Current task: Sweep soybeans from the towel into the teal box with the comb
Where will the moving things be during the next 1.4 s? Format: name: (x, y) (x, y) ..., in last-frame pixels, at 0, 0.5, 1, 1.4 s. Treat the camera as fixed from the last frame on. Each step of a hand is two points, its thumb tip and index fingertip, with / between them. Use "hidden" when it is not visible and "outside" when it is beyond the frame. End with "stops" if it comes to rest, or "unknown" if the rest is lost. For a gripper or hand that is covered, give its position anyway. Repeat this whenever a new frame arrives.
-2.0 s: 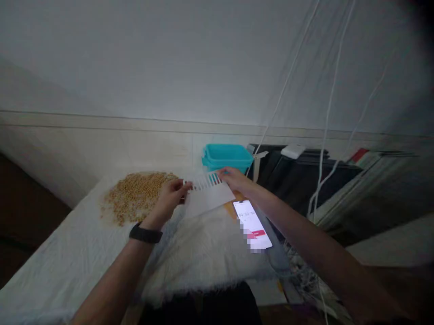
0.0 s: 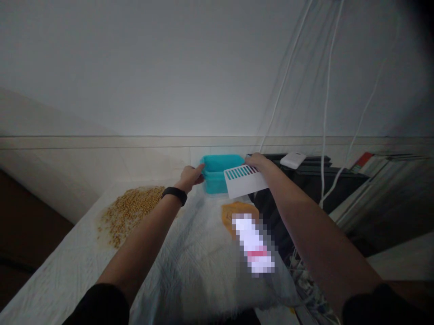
white plastic comb: (245, 180) (244, 177) (244, 170) (243, 163)
teal plastic box: (223, 166) (222, 162) (219, 152) (216, 141)
left hand: (205, 168)/(202, 169) (211, 201)/(210, 194) (211, 198)/(208, 191) (209, 201)/(208, 200)

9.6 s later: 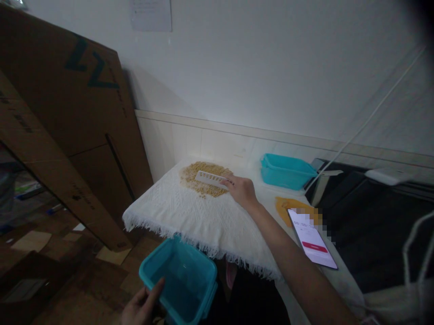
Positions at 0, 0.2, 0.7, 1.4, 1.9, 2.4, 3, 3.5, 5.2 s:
white plastic comb: (212, 180) (210, 184) (208, 189) (207, 195) (230, 188) (240, 196) (238, 200) (236, 203) (219, 185)
teal plastic box: (179, 280) (182, 281) (185, 282) (182, 279) (177, 279) (180, 279) (183, 278) (189, 282) (183, 279)
pile of soybeans: (206, 178) (211, 179) (211, 180) (209, 181) (207, 181) (208, 181) (213, 182) (217, 184) (206, 180)
left hand: (163, 278)/(158, 301) (165, 277)/(160, 300) (168, 278)/(163, 300) (165, 276)/(158, 299) (162, 276)/(160, 297) (165, 277)/(161, 304) (166, 279)/(165, 298) (172, 278)/(168, 299) (166, 274)/(164, 295)
right hand: (223, 181)/(221, 180) (221, 188)/(219, 187) (219, 193)/(218, 191) (216, 197)/(217, 198) (240, 191)/(242, 192) (244, 201)/(246, 196) (245, 207)/(243, 207) (244, 209)/(241, 211) (221, 185)/(225, 183)

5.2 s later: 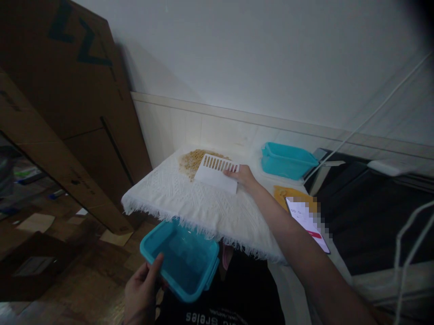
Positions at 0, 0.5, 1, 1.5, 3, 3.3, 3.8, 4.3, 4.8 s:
white plastic comb: (218, 172) (243, 156) (244, 167) (245, 161) (211, 167) (191, 176) (213, 166) (209, 181) (218, 190)
pile of soybeans: (196, 162) (196, 162) (196, 162) (196, 162) (200, 168) (206, 160) (202, 169) stops
right hand: (220, 172)/(224, 171) (246, 155)/(247, 156) (245, 165)/(244, 164) (243, 161)/(243, 163) (217, 173)/(215, 170) (197, 177)/(200, 179) (216, 169)/(219, 169) (217, 183)/(214, 179) (233, 195)/(225, 191)

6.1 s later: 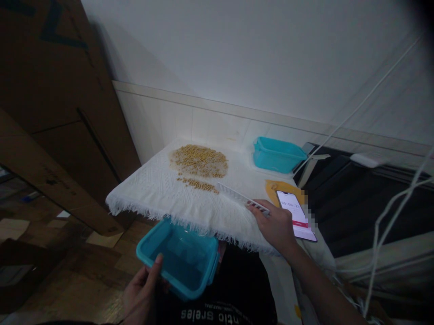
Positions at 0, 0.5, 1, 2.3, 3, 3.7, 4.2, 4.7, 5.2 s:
white plastic comb: (241, 200) (242, 200) (237, 199) (238, 193) (234, 197) (233, 199) (231, 197) (228, 200) (220, 213)
left hand: (165, 254)/(163, 271) (162, 255)/(161, 274) (160, 252)/(159, 270) (156, 255)/(156, 270) stops
right hand: (250, 204)/(247, 204) (250, 204)/(247, 205) (245, 202)/(242, 203) (245, 199)/(244, 199) (241, 203)/(240, 204) (240, 206)/(239, 206) (240, 200)/(238, 199) (237, 203)/(234, 203) (230, 214)/(228, 216)

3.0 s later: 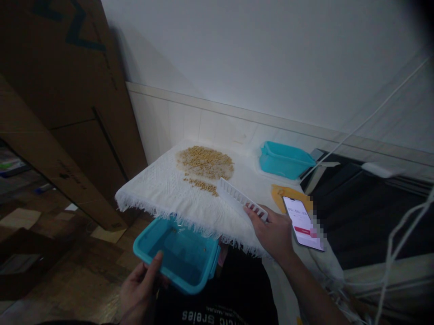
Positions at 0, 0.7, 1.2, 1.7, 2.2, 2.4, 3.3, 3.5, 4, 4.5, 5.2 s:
white plastic comb: (241, 200) (240, 201) (238, 200) (235, 202) (227, 215) (243, 196) (240, 198) (235, 199) (228, 203) (220, 217) (244, 189)
right hand: (248, 207)/(247, 207) (248, 209)/(246, 209) (247, 203)/(245, 202) (244, 206)/(241, 206) (238, 217)/(235, 218) (250, 200)/(249, 200) (247, 205)/(246, 206) (243, 204)/(241, 205) (236, 208)/(235, 209) (230, 219)/(226, 219) (249, 192)/(251, 194)

